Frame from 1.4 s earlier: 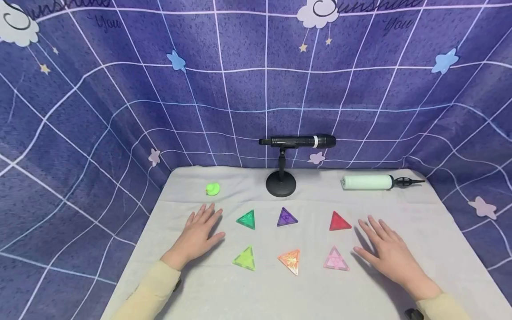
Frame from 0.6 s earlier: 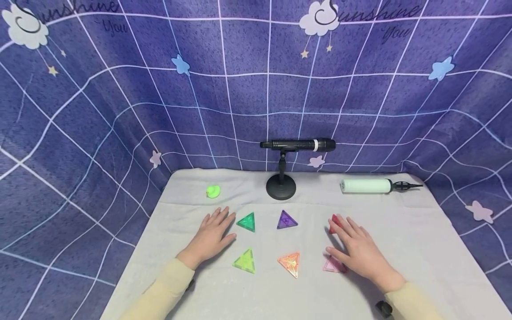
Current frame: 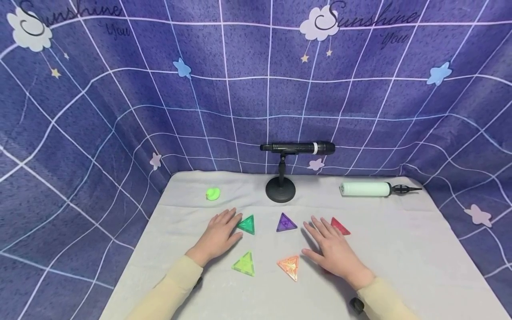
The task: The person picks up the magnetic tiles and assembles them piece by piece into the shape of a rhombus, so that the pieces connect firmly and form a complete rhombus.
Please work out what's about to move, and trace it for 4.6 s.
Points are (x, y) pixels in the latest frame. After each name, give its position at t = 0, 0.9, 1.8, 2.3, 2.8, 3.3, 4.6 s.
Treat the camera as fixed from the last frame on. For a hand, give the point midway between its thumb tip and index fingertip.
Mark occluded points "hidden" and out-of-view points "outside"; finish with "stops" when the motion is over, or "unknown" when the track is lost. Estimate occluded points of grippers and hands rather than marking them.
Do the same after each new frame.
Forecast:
lime green triangular magnetic tile: (246, 264) (246, 264) (243, 265) (243, 263) (244, 256) (244, 249) (248, 237)
left hand: (236, 223) (239, 225) (240, 225) (237, 227) (234, 232) (233, 234) (234, 239)
right hand: (299, 237) (250, 256) (241, 266) (241, 265) (242, 257) (244, 251) (245, 241)

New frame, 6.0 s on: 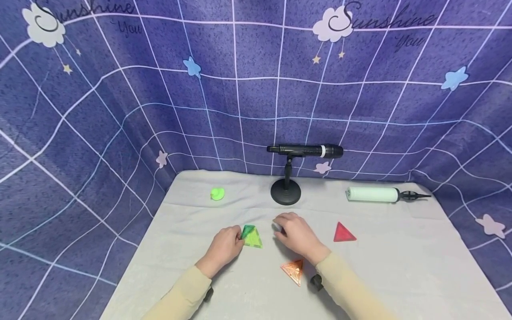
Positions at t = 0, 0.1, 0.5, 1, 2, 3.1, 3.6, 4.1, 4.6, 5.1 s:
purple triangular magnetic tile: (290, 227) (290, 227) (288, 226) (288, 226) (290, 229) (278, 231) (268, 234) (265, 233) (260, 234) (258, 233)
right hand: (269, 227) (276, 224) (290, 228) (290, 229) (291, 231) (279, 240) (267, 243) (262, 243) (257, 242) (257, 244)

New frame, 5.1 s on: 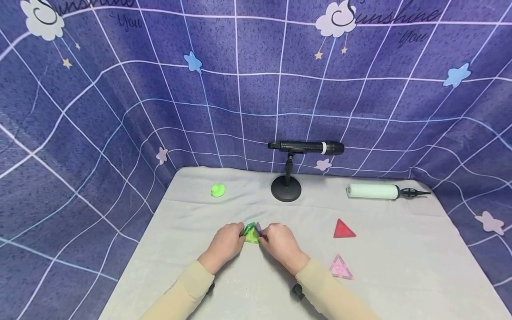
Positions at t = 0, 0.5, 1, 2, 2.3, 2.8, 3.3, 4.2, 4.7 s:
left hand: (237, 238) (238, 238) (236, 239) (268, 257) (277, 261) (281, 265) stops
right hand: (258, 241) (257, 240) (257, 239) (301, 227) (317, 226) (331, 229) stops

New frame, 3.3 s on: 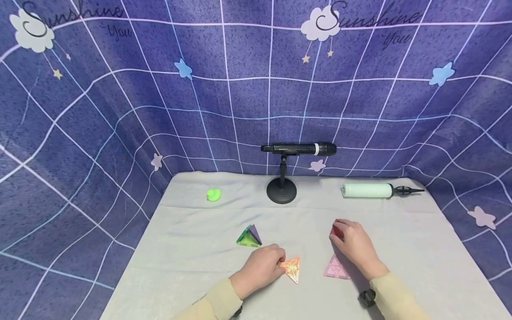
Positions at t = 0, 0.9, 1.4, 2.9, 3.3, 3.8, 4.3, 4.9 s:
orange triangular magnetic tile: (292, 268) (290, 269) (289, 265) (291, 244) (292, 242) stops
red triangular magnetic tile: (337, 231) (337, 230) (335, 232) (308, 243) (303, 244) (298, 246) stops
left hand: (277, 268) (277, 268) (275, 267) (278, 253) (279, 250) stops
right hand: (327, 230) (329, 227) (327, 230) (299, 242) (294, 244) (288, 246) stops

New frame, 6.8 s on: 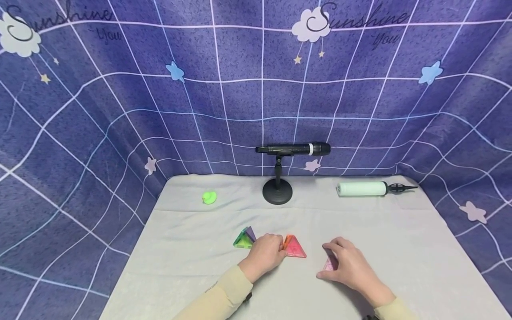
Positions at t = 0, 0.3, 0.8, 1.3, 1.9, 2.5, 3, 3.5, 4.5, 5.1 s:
pink triangular magnetic tile: (329, 265) (331, 267) (331, 266) (329, 265) (328, 264) (325, 259) (321, 256) (319, 251) (311, 245) (302, 243)
right hand: (315, 261) (321, 265) (326, 265) (324, 263) (323, 261) (321, 258) (318, 255) (317, 251) (308, 251) (298, 249)

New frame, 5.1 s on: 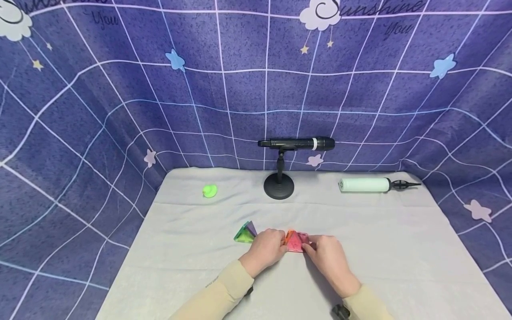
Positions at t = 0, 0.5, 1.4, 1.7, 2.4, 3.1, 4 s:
lime green triangular magnetic tile: (245, 236) (245, 236) (245, 236) (245, 236) (245, 236) (247, 238) (256, 237)
left hand: (278, 247) (281, 247) (279, 248) (272, 242) (234, 216) (239, 226) (242, 233)
right hand: (299, 245) (295, 243) (297, 244) (305, 239) (294, 230) (290, 235) (301, 239)

